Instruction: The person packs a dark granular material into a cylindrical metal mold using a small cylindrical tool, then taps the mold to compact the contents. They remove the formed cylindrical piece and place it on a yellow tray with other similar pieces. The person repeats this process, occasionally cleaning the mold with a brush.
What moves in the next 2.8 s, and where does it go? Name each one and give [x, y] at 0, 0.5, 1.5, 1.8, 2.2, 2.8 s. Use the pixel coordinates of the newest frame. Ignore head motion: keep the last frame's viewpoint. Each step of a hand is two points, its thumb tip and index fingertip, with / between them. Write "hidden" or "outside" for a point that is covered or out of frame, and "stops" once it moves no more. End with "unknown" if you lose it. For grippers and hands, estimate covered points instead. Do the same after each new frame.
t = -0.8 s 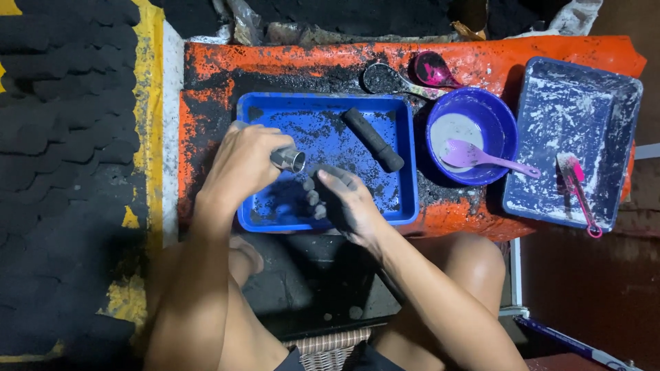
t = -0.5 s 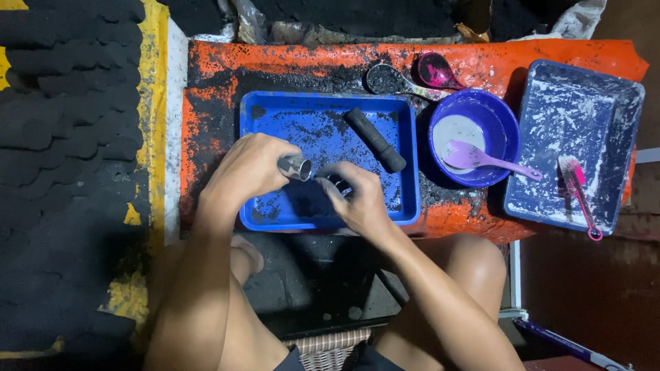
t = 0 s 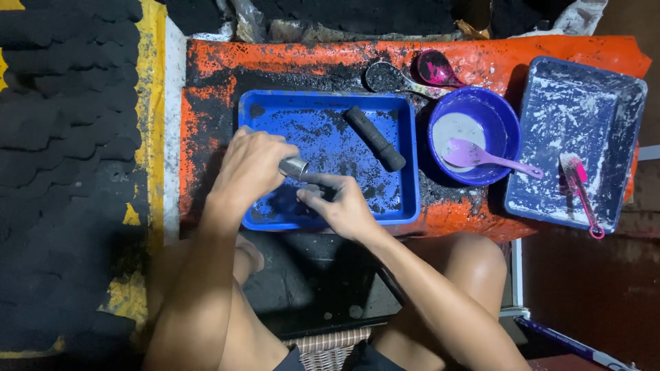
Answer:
cylindrical metal mold: [292, 166] [316, 156] [317, 167] [315, 168] [310, 169] [316, 157]
left hand: [277, 162]/[287, 170] [304, 167]/[316, 140] [311, 182]/[321, 147] [302, 175]/[316, 151] [295, 158]/[310, 146] [296, 150]/[308, 146]
right hand: [304, 196]/[300, 182] [322, 167]/[324, 166] [344, 179]/[339, 169] [340, 180]/[335, 178] [312, 183]/[316, 179] [332, 167]/[328, 163]

